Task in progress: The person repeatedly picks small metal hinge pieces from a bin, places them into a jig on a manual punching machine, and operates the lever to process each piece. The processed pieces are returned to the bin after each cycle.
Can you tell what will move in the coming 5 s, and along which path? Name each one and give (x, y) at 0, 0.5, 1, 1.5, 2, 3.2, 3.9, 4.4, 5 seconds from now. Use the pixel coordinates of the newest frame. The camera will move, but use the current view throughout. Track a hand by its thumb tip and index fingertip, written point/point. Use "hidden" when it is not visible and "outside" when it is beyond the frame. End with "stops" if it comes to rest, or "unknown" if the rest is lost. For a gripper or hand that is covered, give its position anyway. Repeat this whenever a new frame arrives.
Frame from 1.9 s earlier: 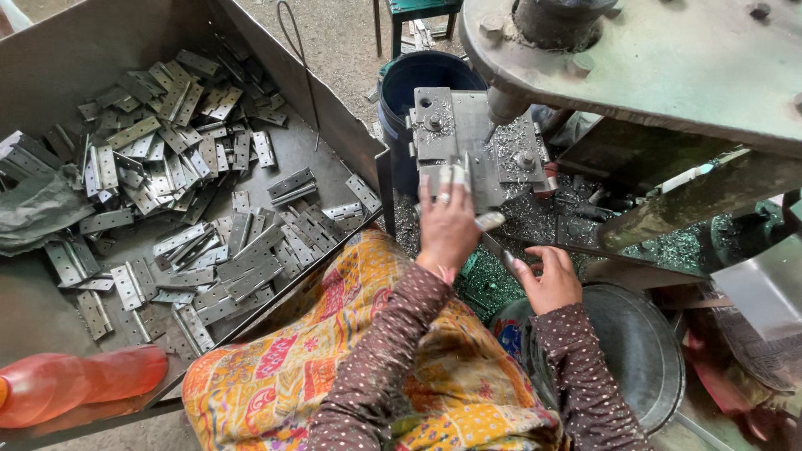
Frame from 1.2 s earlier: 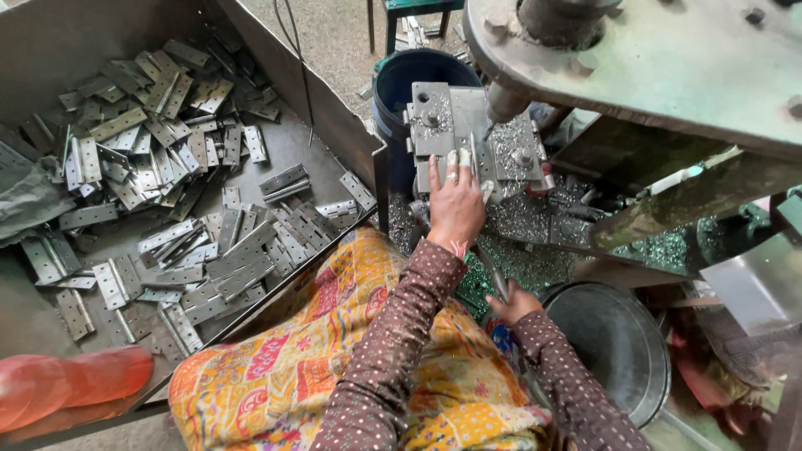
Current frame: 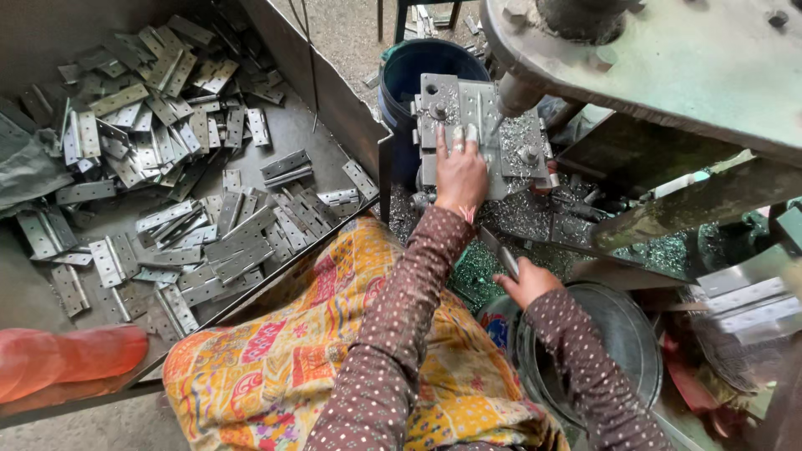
metal machine lever: (497, 248) (504, 252) (503, 242) (505, 242) (505, 245) (499, 256) (488, 273) (493, 265) (487, 264)
small steel hinge: hidden hidden (246, 240) (254, 241) (247, 236) (485, 158) (481, 149) (483, 127) (479, 111)
left hand: (477, 164)/(474, 157) (451, 195)/(447, 178) (253, 271)/(245, 247) (257, 277)/(238, 254) (262, 263)/(249, 255) (496, 176)/(476, 152) (485, 177)/(478, 158) (481, 162)/(473, 157) (477, 150)/(470, 152)
right hand: (500, 281)/(523, 276) (502, 284)/(518, 284) (508, 277)/(530, 278) (508, 275)/(531, 272) (507, 279)/(529, 275) (498, 288)/(519, 290) (488, 299)/(507, 297) (492, 290)/(512, 286) (488, 290)/(506, 292)

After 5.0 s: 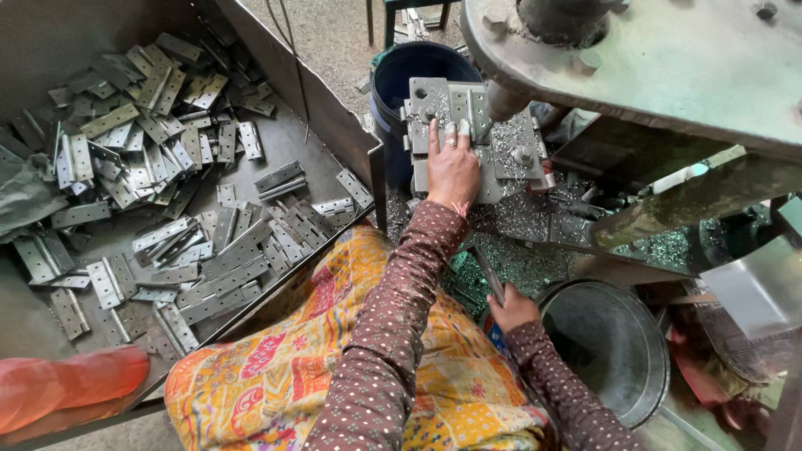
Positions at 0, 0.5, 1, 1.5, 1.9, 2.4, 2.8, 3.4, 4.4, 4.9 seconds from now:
metal machine lever: (485, 266) (495, 253) (496, 250) (497, 250) (494, 255) (495, 260) (493, 264) (488, 270) (496, 256) (496, 249)
small steel hinge: (470, 113) (475, 167) (481, 190) (452, 171) (480, 165) (475, 192) (470, 160) (472, 158) (471, 135) (470, 117)
left hand: (469, 153)/(463, 154) (490, 213)/(476, 201) (487, 200)/(486, 187) (467, 192)/(433, 169) (484, 197)/(473, 171) (488, 222)/(468, 186) (488, 177)/(463, 149) (478, 185)/(465, 163) (475, 173)/(465, 180) (470, 167)/(466, 175)
right hand: (487, 292)/(505, 293) (515, 261)/(531, 249) (516, 257)/(531, 251) (516, 261)/(528, 253) (511, 264)/(525, 255) (488, 285)/(513, 275) (491, 287)/(509, 281) (487, 295)/(504, 291) (498, 292)/(518, 287) (496, 286)/(520, 280)

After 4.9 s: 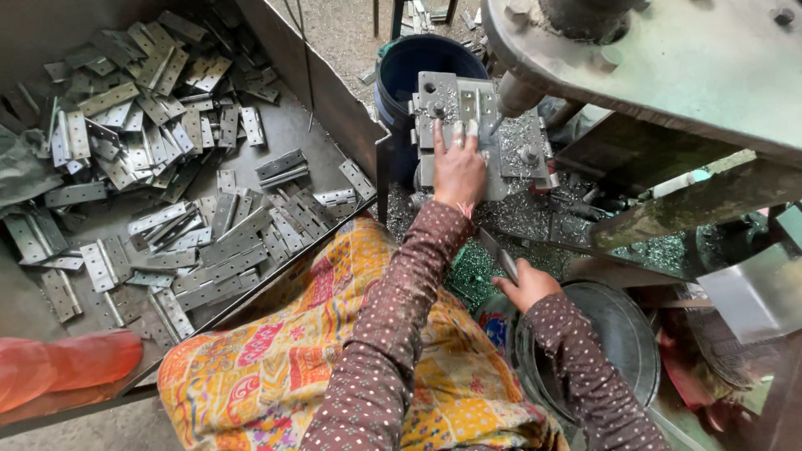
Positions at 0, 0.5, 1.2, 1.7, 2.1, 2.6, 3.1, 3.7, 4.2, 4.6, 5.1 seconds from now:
metal machine lever: (496, 248) (507, 261) (500, 244) (496, 249) (499, 255) (485, 268) (486, 273) (487, 270) (486, 266) (492, 249) (497, 256)
small steel hinge: hidden hidden (210, 264) (397, 170) (483, 177) (475, 158) (476, 146) (475, 129) (474, 109) (475, 153) (493, 175)
left hand: (475, 165)/(470, 172) (455, 204)/(449, 183) (220, 265)/(222, 260) (398, 202)/(397, 189) (490, 214)/(476, 186) (474, 190)/(469, 171) (475, 175)/(469, 162) (473, 163)/(467, 151) (470, 151)/(465, 154) (481, 193)/(467, 190) (502, 199)/(495, 194)
right hand: (496, 285)/(520, 279) (500, 293)/(523, 293) (506, 278)/(527, 276) (498, 278)/(521, 276) (494, 282)/(519, 279) (486, 292)/(503, 288) (487, 294)/(507, 293) (486, 294)/(505, 290) (487, 292)/(504, 287) (507, 264)/(525, 248) (513, 259)/(533, 245)

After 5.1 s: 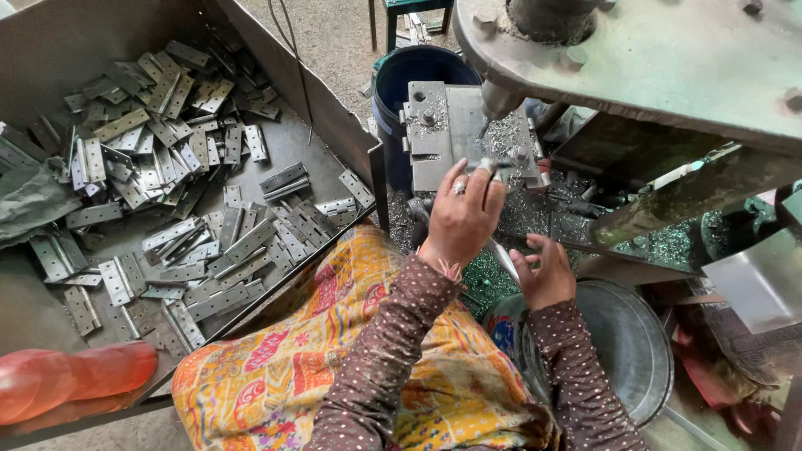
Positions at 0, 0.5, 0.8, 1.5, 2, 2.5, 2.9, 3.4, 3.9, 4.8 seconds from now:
small steel hinge: (489, 169) (451, 158) (478, 162) (473, 140) (472, 133) (473, 130) (470, 110) (467, 116) stops
small steel hinge: hidden hidden hidden hidden hidden hidden hidden (235, 228) (232, 231) (395, 159)
left hand: (497, 191)/(490, 187) (457, 179)/(431, 151) (483, 190)/(471, 172) (475, 172)/(469, 162) (470, 165)/(463, 164) (474, 163)/(467, 162) (477, 166)/(473, 160) (256, 251)/(247, 233) (246, 251)/(247, 241) (371, 181)/(369, 160)
right hand: (513, 252)/(532, 237) (515, 253)/(529, 242) (516, 256)/(529, 246) (500, 278)/(522, 271) (501, 279)/(523, 275) (499, 284)/(523, 279) (497, 290)/(516, 288) (511, 275)/(532, 267) (512, 278)/(532, 280) (495, 273)/(520, 270)

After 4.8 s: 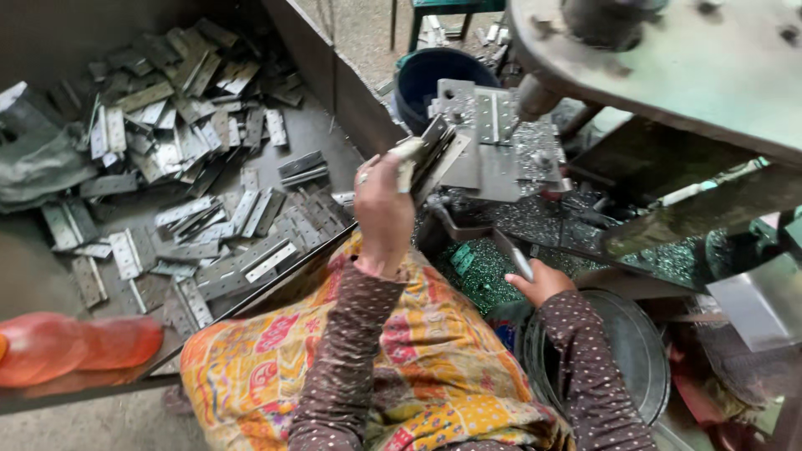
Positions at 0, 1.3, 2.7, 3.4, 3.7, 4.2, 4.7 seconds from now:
metal machine lever: (509, 247) (497, 273) (502, 260) (515, 255) (507, 249) (508, 245) (506, 256)
small steel hinge: (430, 154) (493, 161) (490, 122) (501, 196) (500, 189) (478, 163) (491, 160)
left hand: (404, 174)/(404, 154) (490, 192)/(483, 176) (489, 159)/(479, 163) (499, 227)/(495, 204) (510, 199)/(504, 192) (474, 185)/(457, 160) (487, 187)/(481, 163)
right hand: (507, 276)/(531, 275) (495, 299)/(512, 299) (502, 288)/(525, 287) (525, 258)/(541, 246) (525, 258)/(541, 247) (525, 263)/(538, 253) (513, 272)/(529, 261)

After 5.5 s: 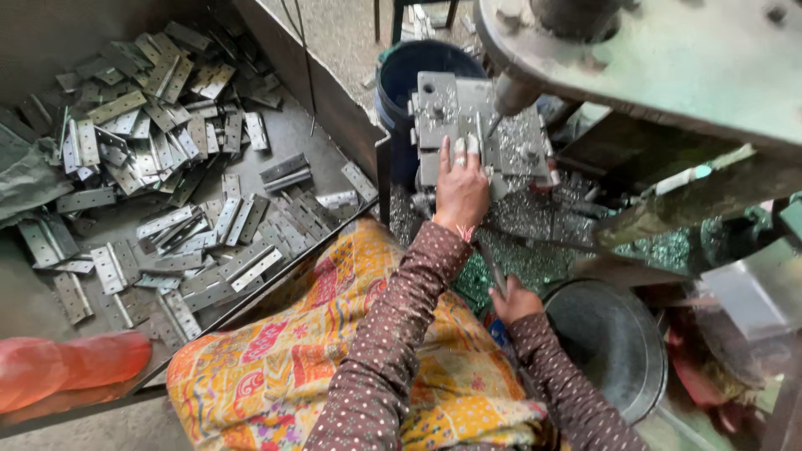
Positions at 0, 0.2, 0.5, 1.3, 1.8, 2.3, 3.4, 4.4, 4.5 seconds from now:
metal machine lever: (491, 263) (497, 254) (491, 267) (495, 245) (499, 258) (506, 246) (501, 246) (491, 268) (498, 251)
small steel hinge: (479, 138) (480, 137) (481, 128) (474, 115) stops
small steel hinge: (228, 218) (228, 218) (228, 218) (228, 218) (228, 218) (231, 217) (463, 173) (478, 164) (480, 153)
left hand: (478, 177)/(471, 166) (476, 171)/(470, 170) (478, 167)/(469, 163) (484, 163)/(469, 173) (444, 192)/(443, 176) (234, 234)/(233, 229) (458, 197)/(446, 165) (474, 189)/(468, 168) (477, 183)/(471, 169)
right hand: (487, 291)/(507, 283) (496, 283)/(518, 275) (493, 292)/(511, 286) (497, 279)/(522, 274) (493, 289)/(513, 285) (508, 280)/(527, 275) (499, 278)/(525, 269) (488, 295)/(508, 292) (499, 283)/(524, 277)

